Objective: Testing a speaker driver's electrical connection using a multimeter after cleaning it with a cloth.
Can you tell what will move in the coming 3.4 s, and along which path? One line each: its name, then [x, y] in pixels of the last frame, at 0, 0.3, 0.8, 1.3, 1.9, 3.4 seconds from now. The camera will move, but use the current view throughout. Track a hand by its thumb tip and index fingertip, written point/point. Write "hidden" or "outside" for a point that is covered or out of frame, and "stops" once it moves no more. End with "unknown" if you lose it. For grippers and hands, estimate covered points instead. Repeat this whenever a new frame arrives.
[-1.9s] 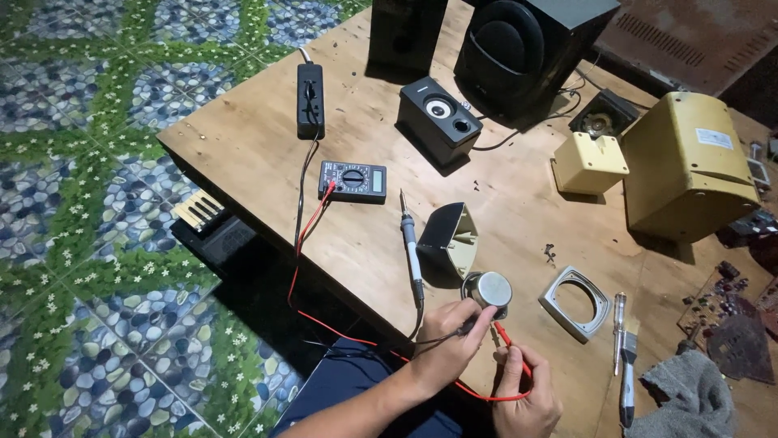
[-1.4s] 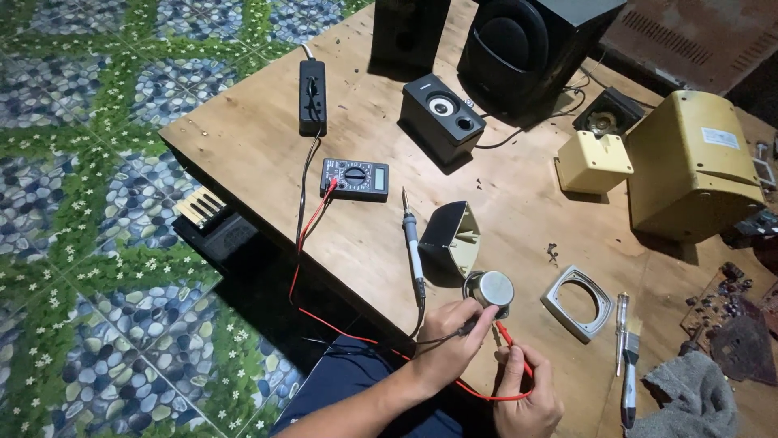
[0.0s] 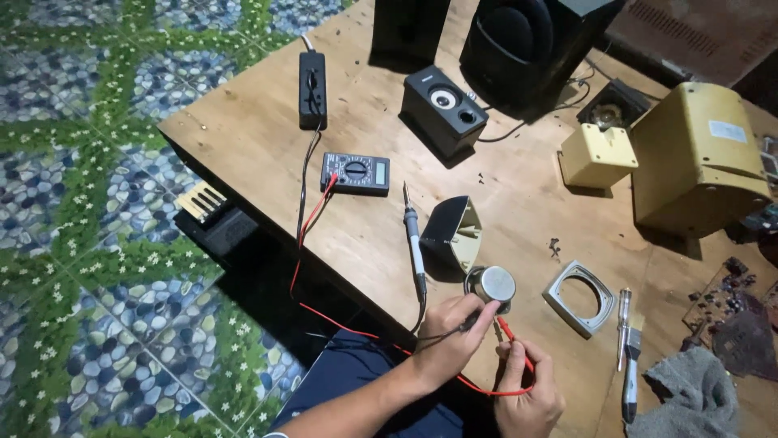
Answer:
red multimeter probe: [508, 332] [509, 333] [509, 334] [510, 335] [470, 323] [386, 210]
black multimeter probe: [472, 320] [473, 319] [472, 320] [472, 321] [433, 337] [366, 225]
grey soldering iron: [413, 240] [413, 240] [413, 240] [413, 240] [413, 240] [423, 201]
left hand: [492, 308]/[486, 317] [493, 308]/[485, 318] [494, 309]/[484, 320] [493, 309]/[485, 319] [456, 326]/[462, 321] [358, 269]/[331, 245]
right hand: [517, 349]/[519, 344] [515, 349]/[517, 343] [516, 351]/[518, 345] [516, 350]/[518, 346] [453, 353]/[465, 318] [383, 223]/[378, 206]

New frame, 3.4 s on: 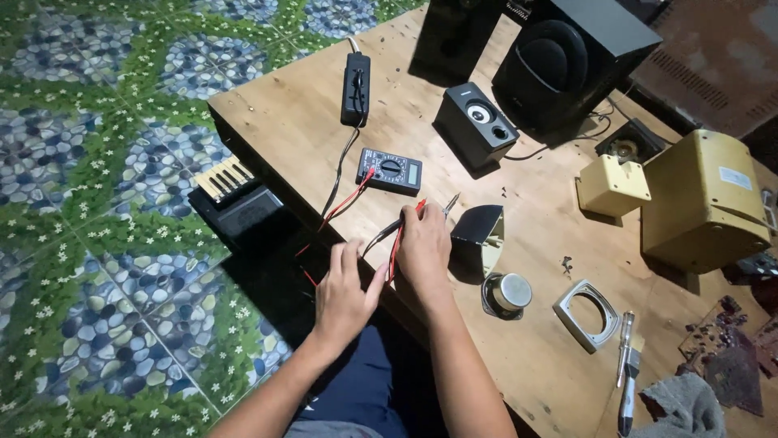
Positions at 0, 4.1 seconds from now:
red multimeter probe: [412, 217] [400, 257]
black multimeter probe: [391, 227] [392, 248]
grey soldering iron: [445, 213] [423, 244]
left hand: [385, 267]/[362, 241] [416, 402]/[402, 398]

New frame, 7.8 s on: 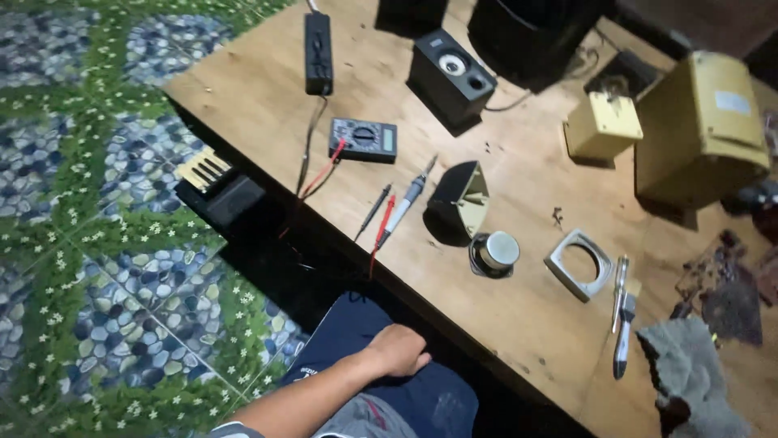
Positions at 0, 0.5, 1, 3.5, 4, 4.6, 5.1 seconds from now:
left hand: [423, 359]/[410, 354] [416, 330]/[409, 327] [422, 317]/[407, 316] [426, 296]/[424, 283] [414, 298]/[419, 286] [393, 290]/[396, 272] [393, 312]/[383, 296]

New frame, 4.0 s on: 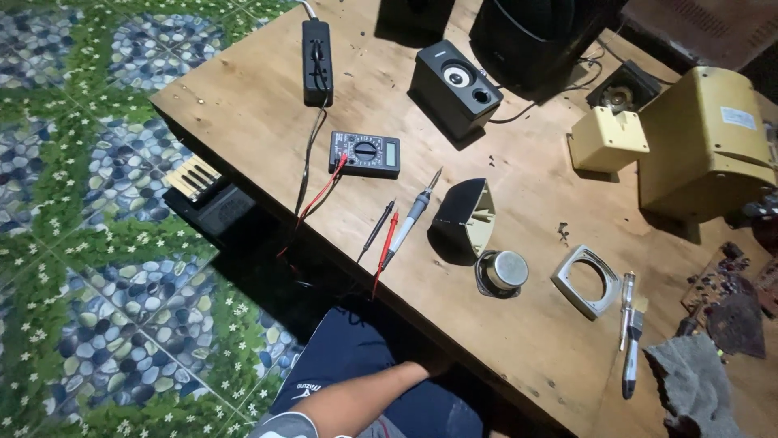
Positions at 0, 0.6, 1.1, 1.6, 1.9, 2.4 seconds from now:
left hand: [443, 349]/[453, 339] [425, 333]/[435, 316] [420, 355]/[416, 335] [441, 365]/[427, 360] [440, 394]/[436, 378] [393, 386]/[392, 388]

